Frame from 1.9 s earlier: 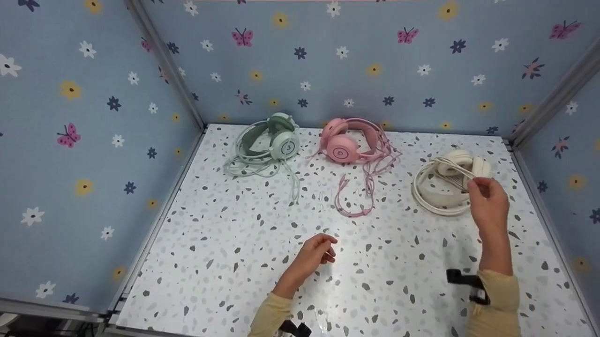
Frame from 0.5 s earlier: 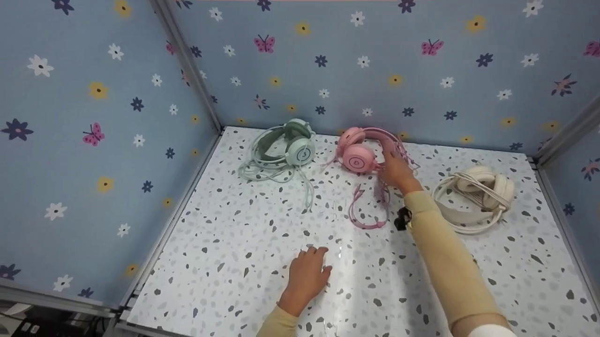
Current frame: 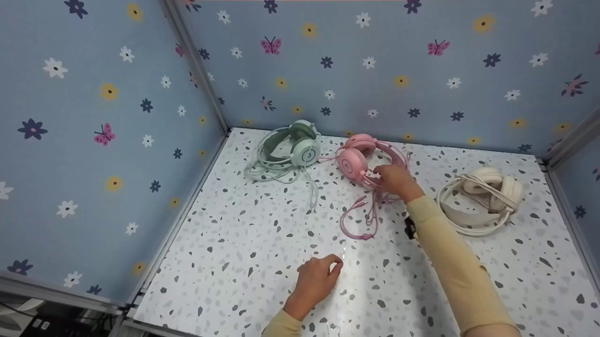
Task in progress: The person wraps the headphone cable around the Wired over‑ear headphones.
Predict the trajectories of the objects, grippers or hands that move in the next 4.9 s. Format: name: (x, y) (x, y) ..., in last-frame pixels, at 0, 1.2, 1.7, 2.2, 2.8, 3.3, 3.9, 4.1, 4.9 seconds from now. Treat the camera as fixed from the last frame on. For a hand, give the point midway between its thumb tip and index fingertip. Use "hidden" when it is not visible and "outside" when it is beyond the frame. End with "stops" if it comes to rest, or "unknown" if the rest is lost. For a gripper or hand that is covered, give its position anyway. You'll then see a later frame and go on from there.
pink wired headphones: (366, 161) (372, 200) (382, 211) (390, 211) (403, 222) (420, 231) (411, 210) (410, 212) (410, 233)
left hand: (335, 259) (345, 260) (347, 263) (342, 263) (339, 233) (333, 216) (384, 249) (372, 254) (349, 224)
right hand: (368, 178) (380, 180) (390, 212) (410, 215) (431, 217) (469, 233) (454, 227) (460, 226) unknown

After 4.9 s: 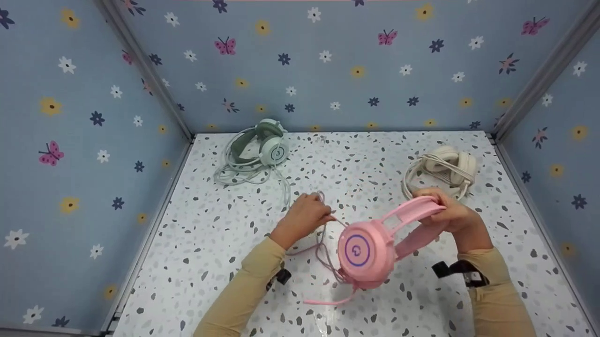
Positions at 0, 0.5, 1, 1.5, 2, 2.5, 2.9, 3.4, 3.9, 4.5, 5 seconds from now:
pink wired headphones: (377, 214) (377, 227) (387, 178) (377, 174) (398, 168) (442, 134) (448, 131) (440, 147) (405, 236) (380, 163) (388, 145)
left hand: (323, 215) (299, 194) (319, 200) (361, 232) (339, 239) (325, 248) (315, 257) (311, 243) (290, 188) (319, 192) (339, 225)

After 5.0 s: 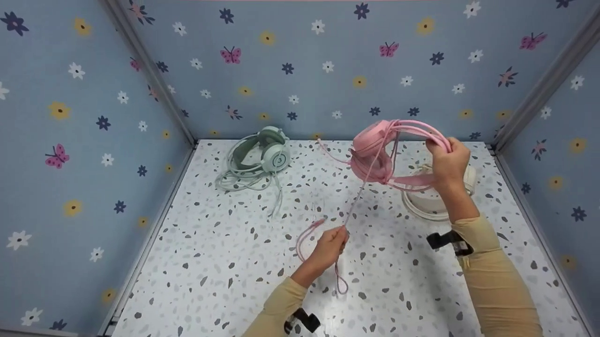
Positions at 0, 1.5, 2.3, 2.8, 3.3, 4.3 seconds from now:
pink wired headphones: (389, 154) (412, 206) (381, 185) (387, 179) (403, 163) (387, 161)
left hand: (340, 233) (307, 210) (318, 202) (300, 195) (328, 239) (339, 265)
right hand: (425, 139) (446, 168) (382, 172) (396, 166) (424, 154) (431, 145)

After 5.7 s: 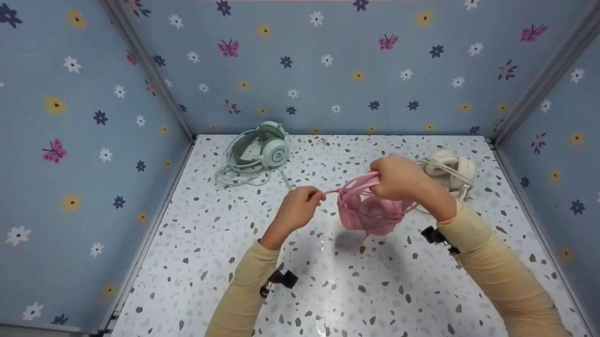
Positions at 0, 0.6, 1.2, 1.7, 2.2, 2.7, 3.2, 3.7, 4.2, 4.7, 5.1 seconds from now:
pink wired headphones: (369, 202) (357, 190) (355, 184) (352, 194) (350, 201) (345, 201) (339, 193) (350, 179) stops
left hand: (318, 192) (333, 198) (335, 196) (325, 202) (321, 202) (318, 206) (310, 192) (324, 172) (329, 165) (321, 167) (319, 168)
right hand: (372, 181) (374, 174) (375, 199) (367, 227) (357, 240) (346, 250) (361, 239) (361, 259) (362, 263) (377, 246) (380, 251)

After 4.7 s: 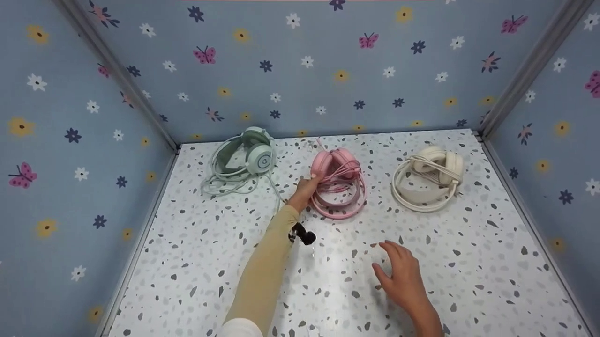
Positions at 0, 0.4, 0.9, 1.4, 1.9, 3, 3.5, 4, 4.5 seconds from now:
mint green wired headphones: (244, 154) (244, 154) (244, 154) (244, 154) (244, 154) (244, 154) (246, 175) (240, 193) (242, 209)
left hand: (308, 171) (307, 172) (305, 201) (288, 267) (245, 226) (236, 170) (248, 192) (249, 207) (246, 226)
right hand: (368, 250) (372, 255) (385, 247) (357, 245) (305, 237) (278, 249) (317, 243) (365, 221) (376, 238)

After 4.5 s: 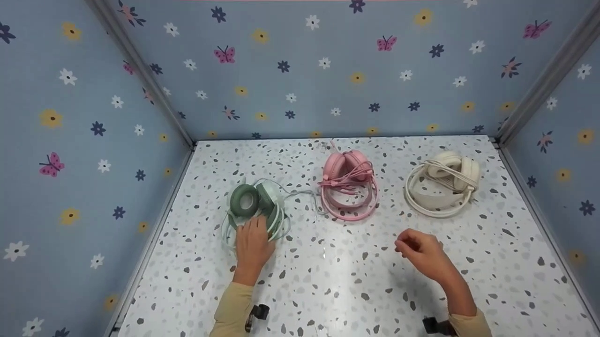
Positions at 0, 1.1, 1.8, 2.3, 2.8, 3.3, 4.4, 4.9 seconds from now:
mint green wired headphones: (255, 206) (280, 202) (302, 195) (322, 194) (320, 187) (269, 166) (302, 190) (298, 190)
left hand: (258, 223) (253, 227) (253, 212) (262, 215) (266, 207) (235, 197) (251, 212) (256, 214)
right hand: (389, 240) (397, 251) (383, 213) (373, 214) (412, 236) (428, 236) (362, 202) (358, 225)

